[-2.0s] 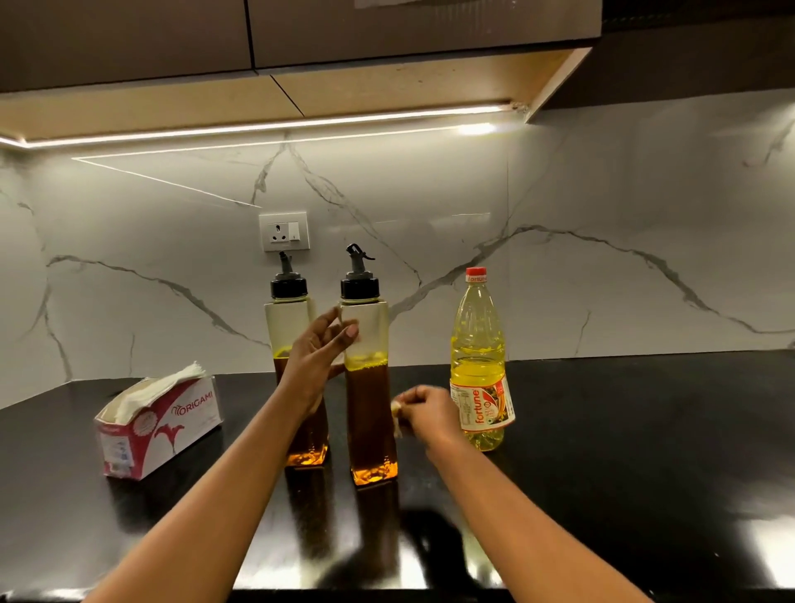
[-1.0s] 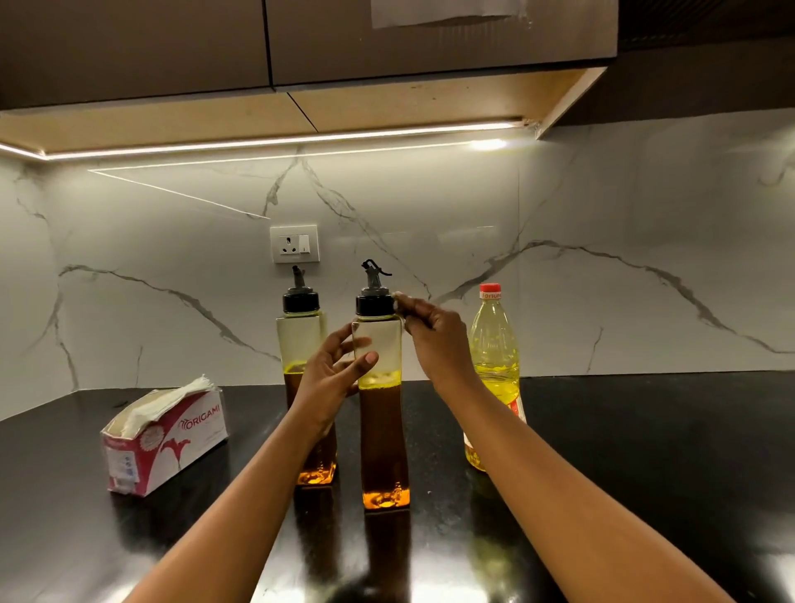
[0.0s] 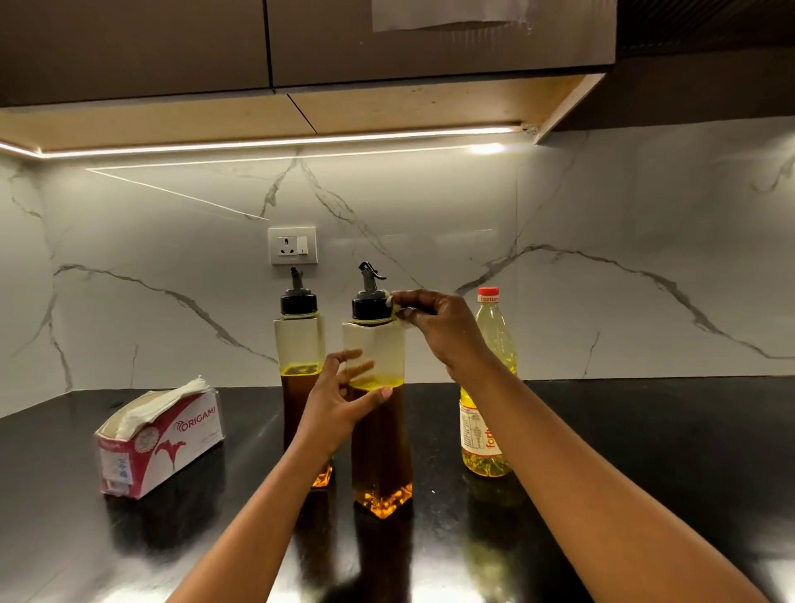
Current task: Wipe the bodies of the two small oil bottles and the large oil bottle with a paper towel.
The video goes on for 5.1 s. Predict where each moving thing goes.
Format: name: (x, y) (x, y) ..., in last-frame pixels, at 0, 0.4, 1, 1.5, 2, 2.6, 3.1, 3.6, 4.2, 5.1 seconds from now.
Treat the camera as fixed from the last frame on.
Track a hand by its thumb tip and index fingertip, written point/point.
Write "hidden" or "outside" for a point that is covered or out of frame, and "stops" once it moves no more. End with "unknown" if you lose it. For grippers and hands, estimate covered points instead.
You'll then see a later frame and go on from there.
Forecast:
square oil dispenser with black spout: (378, 404) (381, 405) (383, 407) (382, 402) (388, 402) (392, 404) (397, 405) (390, 405) (394, 408) (383, 406)
small crumpled oily paper towel: (394, 303) (397, 305) (400, 302) (390, 301) (403, 304) (404, 301) (413, 305) (412, 308) (414, 308) (400, 312)
left hand: (394, 393)/(364, 353) (382, 396)/(357, 350) (392, 394)/(354, 335) (387, 390)/(364, 352) (378, 392)/(369, 351) (416, 392)/(374, 350) (404, 404)/(383, 361) (387, 392)/(374, 356) (404, 405)/(371, 357) (378, 403)/(362, 362)
right hand: (404, 310)/(394, 293) (408, 315)/(396, 296) (419, 321)/(403, 295) (415, 314)/(395, 295) (419, 316)/(405, 294) (423, 306)/(406, 293) (411, 306)/(411, 294) (407, 306)/(407, 298) (407, 307)/(407, 296) (397, 308)/(393, 298)

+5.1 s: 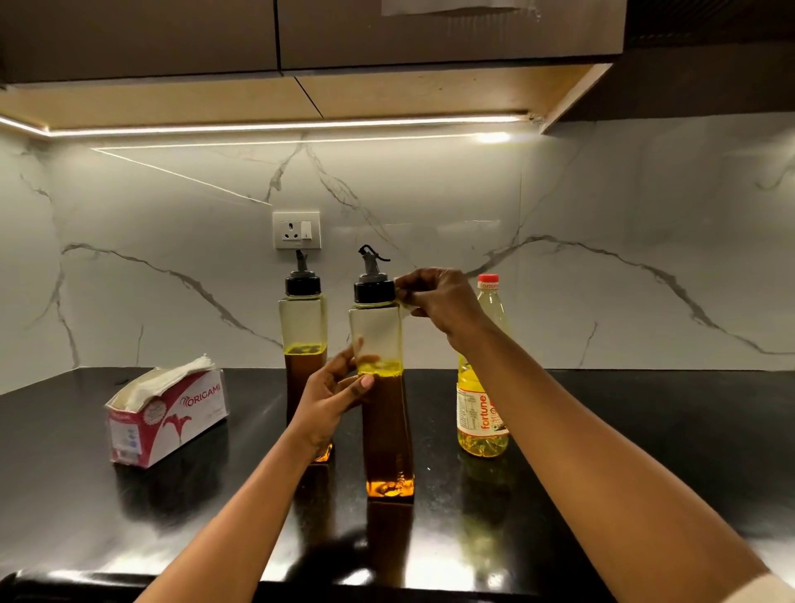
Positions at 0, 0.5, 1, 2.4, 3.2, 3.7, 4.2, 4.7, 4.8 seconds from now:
square oil dispenser with black spout: (383, 385) (397, 384) (388, 359) stops
Fortune oil bottle with red cap: (478, 380) (478, 380) (478, 380) (465, 382) (457, 388) (456, 388) (450, 389) (440, 391) (442, 389)
small crumpled oily paper towel: (401, 295) (425, 407) (415, 414) (458, 301) (472, 347) (453, 306) (446, 304) (454, 355) (446, 304)
left hand: (378, 381)/(363, 343) (404, 424)/(380, 378) (384, 404)/(368, 363) (444, 289)/(447, 280) (436, 288)/(442, 275) (443, 283)/(443, 270) (441, 284)/(440, 272) (425, 281)/(436, 271) (425, 281)/(437, 273)
right hand: (398, 291)/(395, 281) (422, 400)/(420, 391) (414, 410)/(407, 401) (458, 301)/(458, 290) (470, 347)/(469, 342) (450, 305)/(452, 300) (445, 303)/(451, 291) (458, 352)/(462, 343) (443, 300)/(452, 292)

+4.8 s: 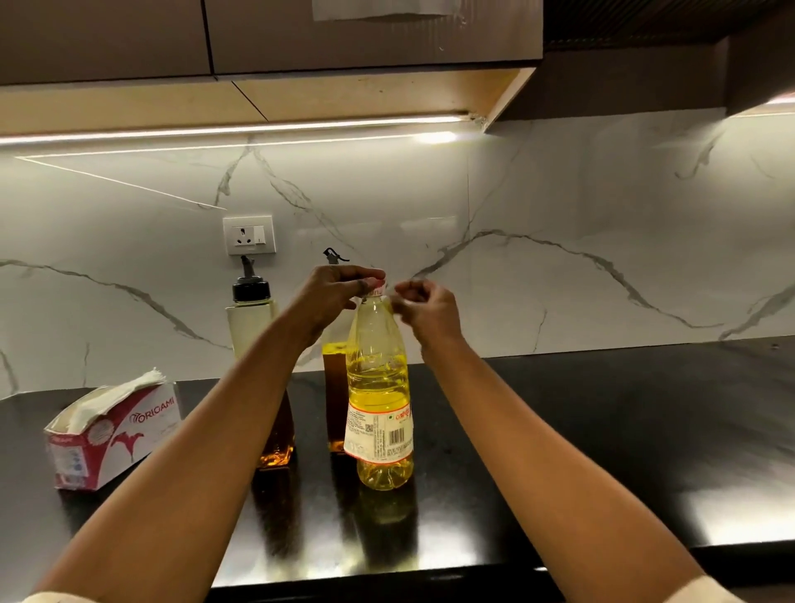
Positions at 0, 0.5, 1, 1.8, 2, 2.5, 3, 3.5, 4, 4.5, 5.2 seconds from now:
small crumpled oily paper towel: (391, 301) (400, 356) (398, 401) (397, 355) (379, 299) (393, 338) (401, 391) (397, 366) (393, 332) (385, 302) (377, 310)
left hand: (370, 279)/(382, 272) (373, 281)/(369, 272) (359, 282)/(368, 274) (370, 283)/(370, 270) (368, 284)/(373, 271) (374, 283)/(372, 270) (359, 290)/(368, 268) (365, 290)/(370, 273) (357, 292)/(367, 276) (363, 297)/(373, 279) (364, 301)/(366, 276)
right hand: (388, 297)/(397, 289) (402, 348)/(408, 340) (399, 395)/(405, 386) (396, 356)/(402, 344) (374, 295)/(382, 285) (394, 339)/(399, 326) (400, 392)/(402, 380) (398, 367)/(396, 357) (391, 331)/(393, 321) (378, 301)/(382, 289) (379, 311)/(376, 301)

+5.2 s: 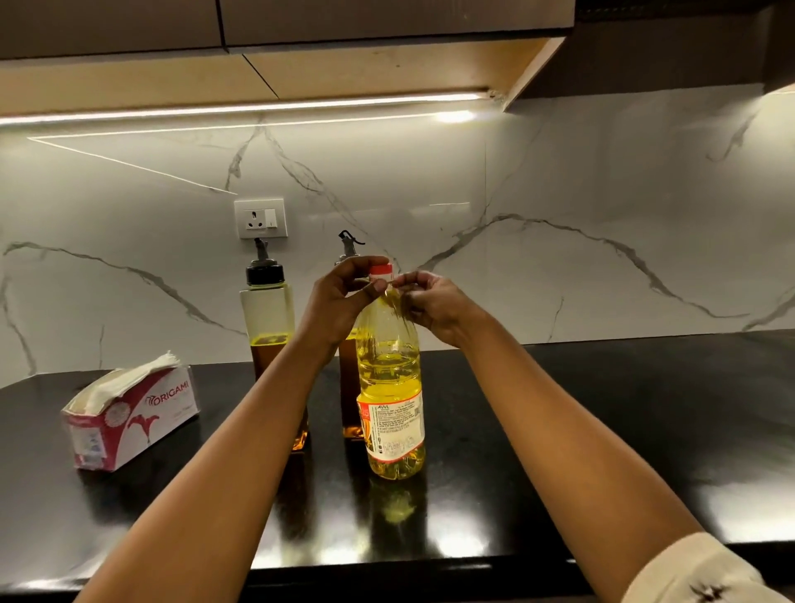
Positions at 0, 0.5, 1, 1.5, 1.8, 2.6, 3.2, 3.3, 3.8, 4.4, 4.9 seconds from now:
small crumpled oily paper towel: (394, 295) (425, 385) (423, 403) (422, 422) (420, 375) (416, 444) (423, 415) (424, 380) (447, 426) (429, 427) (433, 367)
left hand: (381, 285)/(385, 259) (408, 313)/(382, 260) (400, 290)/(377, 260) (393, 293)/(376, 263) (384, 295)/(376, 259) (381, 307)/(374, 256) (396, 296)/(386, 259) (394, 299)/(385, 256) (386, 300)/(376, 267) (397, 297)/(382, 263) (393, 296)/(375, 264)
right hand: (397, 296)/(393, 285) (427, 383)/(427, 373) (427, 400)/(422, 392) (428, 422)/(421, 415) (418, 373)/(421, 365) (424, 445)/(415, 436) (427, 413)/(418, 406) (427, 377)/(422, 371) (441, 414)/(432, 422) (416, 413)/(408, 417) (436, 360)/(429, 346)

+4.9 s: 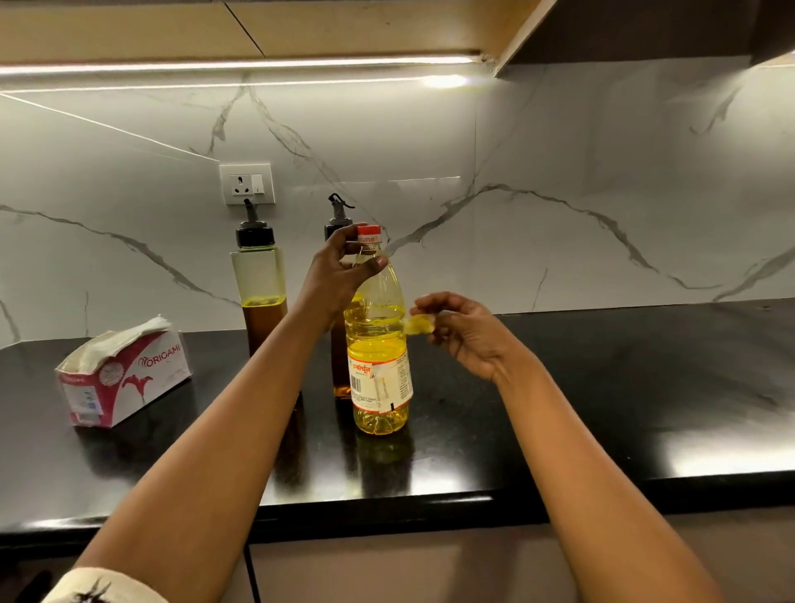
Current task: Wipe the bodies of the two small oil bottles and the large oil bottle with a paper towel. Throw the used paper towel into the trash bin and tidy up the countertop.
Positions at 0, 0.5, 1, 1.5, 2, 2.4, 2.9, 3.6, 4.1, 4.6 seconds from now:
Fortune oil bottle with red cap: (376, 332) (374, 331) (382, 333) (381, 332) (381, 331) (389, 312) (369, 278) (344, 290) (430, 300) (440, 301)
small crumpled oily paper towel: (420, 324) (411, 399) (415, 369) (414, 351) (419, 377) (471, 386) (442, 364) (457, 387) (498, 387) (486, 390)
left hand: (382, 258)/(365, 227) (377, 262)/(369, 239) (397, 255)/(388, 244) (380, 267)/(382, 250) (387, 354)/(349, 308) (415, 364)/(381, 333) (401, 339)/(363, 310) (380, 347)/(343, 319) (460, 340)/(421, 322) (457, 353)/(413, 320)
right hand: (423, 318)/(416, 305) (413, 391)/(405, 387) (415, 366)/(407, 361) (416, 350)/(410, 343) (423, 373)/(413, 359) (477, 376)/(466, 378) (449, 377)/(431, 372) (469, 398)/(454, 399) (501, 388)/(494, 383) (489, 387)/(482, 387)

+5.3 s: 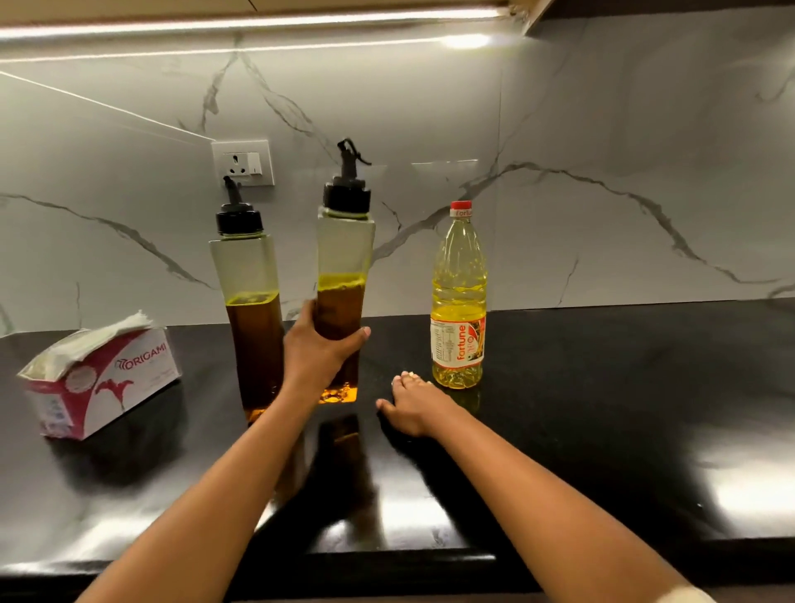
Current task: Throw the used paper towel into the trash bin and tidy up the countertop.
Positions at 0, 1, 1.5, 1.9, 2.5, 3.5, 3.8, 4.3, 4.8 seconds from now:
square oil dispenser with black spout: (342, 288) (174, 311) (196, 319) (326, 309) (370, 298) stops
square oil dispenser with black spout: (255, 311) (255, 311) (255, 311) (255, 311) (255, 311) (211, 308) (156, 288) (129, 287) (117, 303)
small crumpled oily paper towel: (405, 377) (344, 393) (421, 403) (453, 409) (452, 406) (314, 381) (257, 378) (257, 387) (318, 392)
left hand: (369, 329)/(338, 305) (254, 351)/(217, 317) (268, 358)/(230, 317) (369, 345)/(334, 319) (400, 324)/(368, 307) (249, 331)/(211, 311) (202, 318)/(163, 297) (176, 319)/(133, 293) (167, 335)/(120, 311)
right hand: (378, 398)/(397, 371) (320, 412)/(341, 389) (383, 423)/(412, 396) (421, 430)/(439, 406) (421, 433)/(431, 402) (281, 400)/(306, 386) (224, 402)/(251, 378) (226, 408)/(253, 386) (276, 415)/(314, 392)

